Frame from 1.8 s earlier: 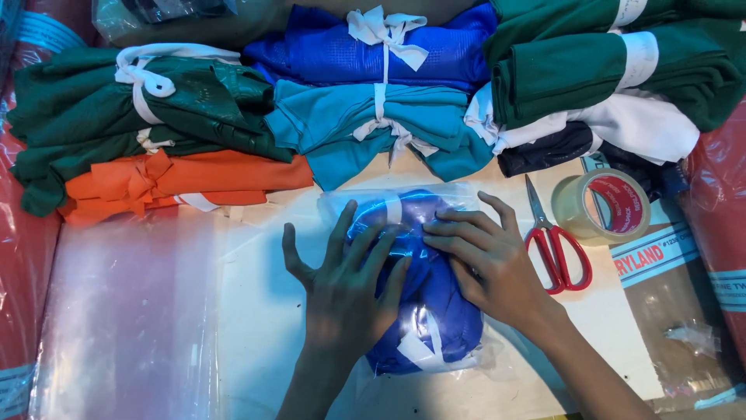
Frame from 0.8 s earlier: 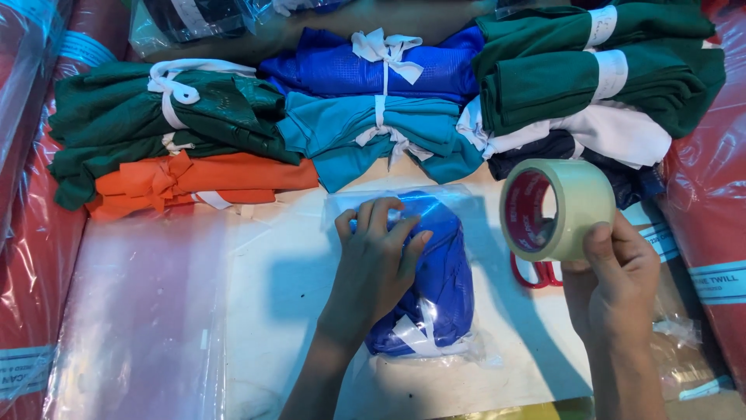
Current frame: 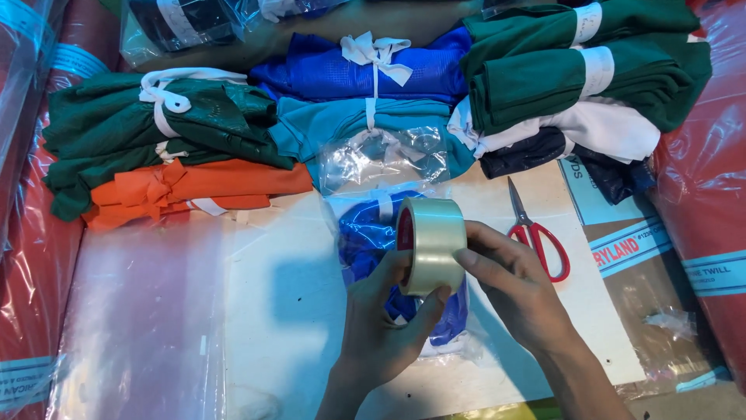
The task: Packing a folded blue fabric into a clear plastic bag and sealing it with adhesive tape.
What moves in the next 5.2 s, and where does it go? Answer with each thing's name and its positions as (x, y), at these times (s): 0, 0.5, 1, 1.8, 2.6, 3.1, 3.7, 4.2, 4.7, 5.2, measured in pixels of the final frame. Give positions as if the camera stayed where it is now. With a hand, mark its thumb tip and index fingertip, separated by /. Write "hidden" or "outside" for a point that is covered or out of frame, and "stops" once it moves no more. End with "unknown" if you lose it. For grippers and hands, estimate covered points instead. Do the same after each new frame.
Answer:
roll of clear adhesive tape: (431, 246) (411, 244) (418, 246) (419, 266) (420, 268) (423, 279) (427, 274) (411, 213) (406, 215) (409, 218)
left hand: (447, 289)/(432, 257) (413, 273)/(410, 237) (413, 295)/(415, 266) (422, 319)/(413, 298) (436, 314)/(421, 289) (426, 298)/(431, 275) (440, 323)/(438, 287) (414, 244)/(419, 225) (404, 238)/(415, 226) (406, 251)/(411, 219)
right hand: (463, 258)/(438, 224) (423, 294)/(422, 229) (435, 292)/(427, 249) (442, 293)/(424, 245) (454, 301)/(438, 284) (447, 324)/(432, 299) (450, 322)/(434, 297) (433, 234)/(406, 222) (430, 235)/(405, 217) (432, 237)/(407, 228)

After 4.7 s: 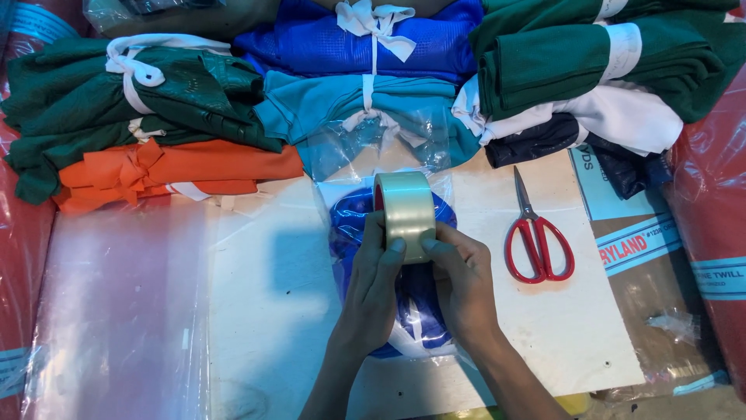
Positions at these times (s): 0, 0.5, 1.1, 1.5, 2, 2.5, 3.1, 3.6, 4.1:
roll of clear adhesive tape: (406, 217) (408, 219) (410, 223) (412, 226) (421, 228) (413, 233) (421, 224) (422, 223) (414, 221)
left hand: (403, 243)/(416, 227) (404, 253)/(410, 217) (413, 247)/(423, 219) (399, 252)/(415, 234) (394, 257)/(417, 230) (410, 261)/(414, 233) (421, 269)/(424, 227) (425, 270)/(423, 238) (422, 268)/(426, 242)
right hand: (431, 238)/(404, 214) (433, 240)/(406, 227) (428, 252)/(420, 225) (427, 261)/(417, 242) (443, 250)/(420, 227) (426, 273)/(412, 225) (432, 273)/(408, 238) (441, 264)/(411, 245) (439, 282)/(412, 237)

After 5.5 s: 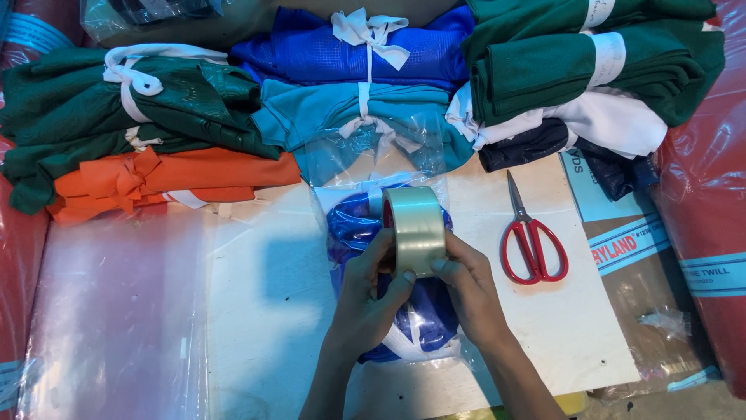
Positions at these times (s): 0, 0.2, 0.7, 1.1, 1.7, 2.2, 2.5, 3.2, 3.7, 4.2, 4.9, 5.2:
left hand: (414, 270)/(421, 234) (411, 264)/(422, 230) (402, 257)/(417, 231) (397, 257)/(407, 228) (408, 260)/(410, 223) (397, 261)/(405, 228) (396, 258)/(405, 232) (397, 258)/(405, 232) (397, 253)/(404, 230) (397, 254)/(403, 236) (397, 252)/(401, 235) (395, 251)/(399, 229)
right hand: (437, 261)/(409, 234) (440, 258)/(411, 230) (438, 259)/(413, 233) (432, 257)/(406, 235) (463, 254)/(423, 231) (444, 254)/(421, 262) (440, 256)/(412, 244) (441, 251)/(413, 247) (439, 250)/(415, 253) (435, 252)/(419, 266) (434, 251)/(412, 258) (432, 251)/(413, 261)

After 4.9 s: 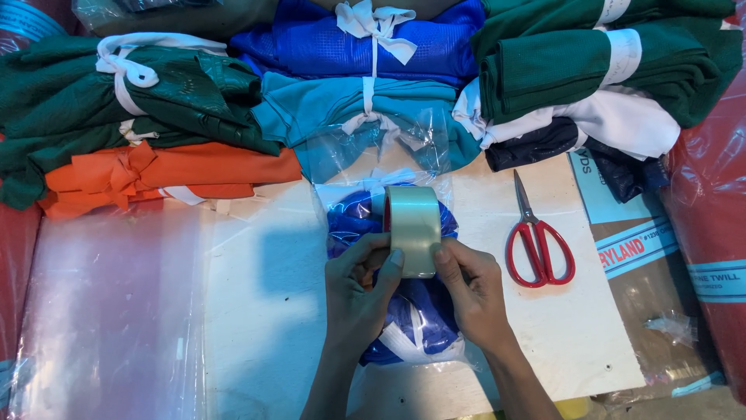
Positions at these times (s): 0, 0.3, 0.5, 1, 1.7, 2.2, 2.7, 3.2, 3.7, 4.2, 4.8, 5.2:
left hand: (402, 256)/(406, 238) (400, 254)/(404, 231) (403, 256)/(406, 231) (404, 254)/(404, 231) (420, 263)/(413, 241) (423, 266)/(413, 242) (426, 266)/(408, 257) (428, 267)/(410, 251) (430, 269)/(410, 251) (429, 269)/(409, 255) (430, 269)/(410, 247) (432, 274)/(409, 254)
right hand: (440, 256)/(417, 262) (439, 255)/(418, 264) (440, 256)/(416, 259) (440, 256)/(421, 268) (440, 255)/(416, 243) (444, 251)/(422, 239) (440, 256)/(418, 253) (441, 256)/(420, 259) (440, 252)/(421, 256) (438, 256)/(422, 258) stops

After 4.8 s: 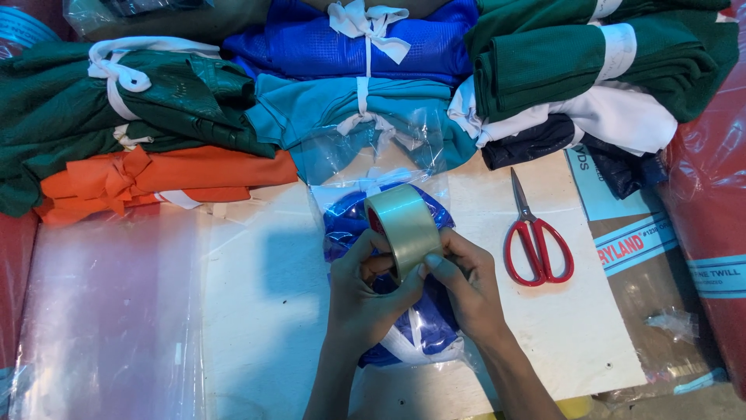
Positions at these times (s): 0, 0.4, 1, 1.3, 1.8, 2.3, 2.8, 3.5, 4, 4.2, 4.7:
right hand: (433, 259)/(419, 264) (430, 253)/(420, 264) (431, 257)/(419, 259) (430, 256)/(420, 262) (430, 258)/(422, 260) (429, 263)/(415, 248) (427, 257)/(417, 249) (425, 260)/(412, 237) stops

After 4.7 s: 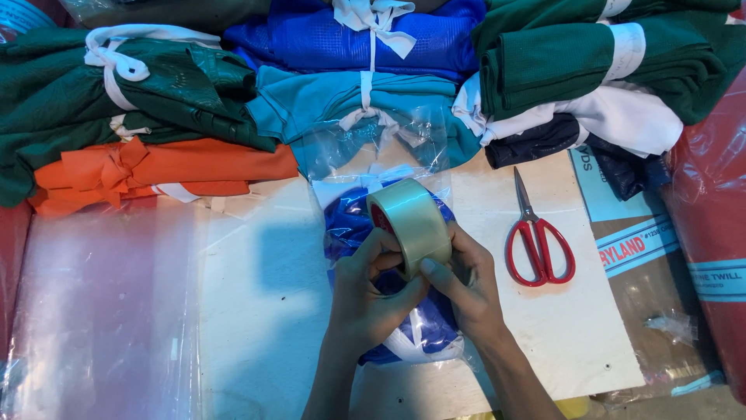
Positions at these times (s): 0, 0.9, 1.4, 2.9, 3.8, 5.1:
roll of clear adhesive tape: (409, 228) (394, 215) (379, 216) (373, 223) (378, 216) (377, 215)
left hand: (433, 273)/(413, 247) (406, 256)/(393, 216) (410, 254)/(396, 224) (394, 257)/(384, 235) (408, 258)/(394, 214) (405, 256)/(393, 220)
right hand: (424, 264)/(415, 232) (418, 254)/(446, 210) (413, 238)/(419, 223) (404, 247)/(411, 233) (404, 244)/(416, 231) (408, 232)/(420, 224)

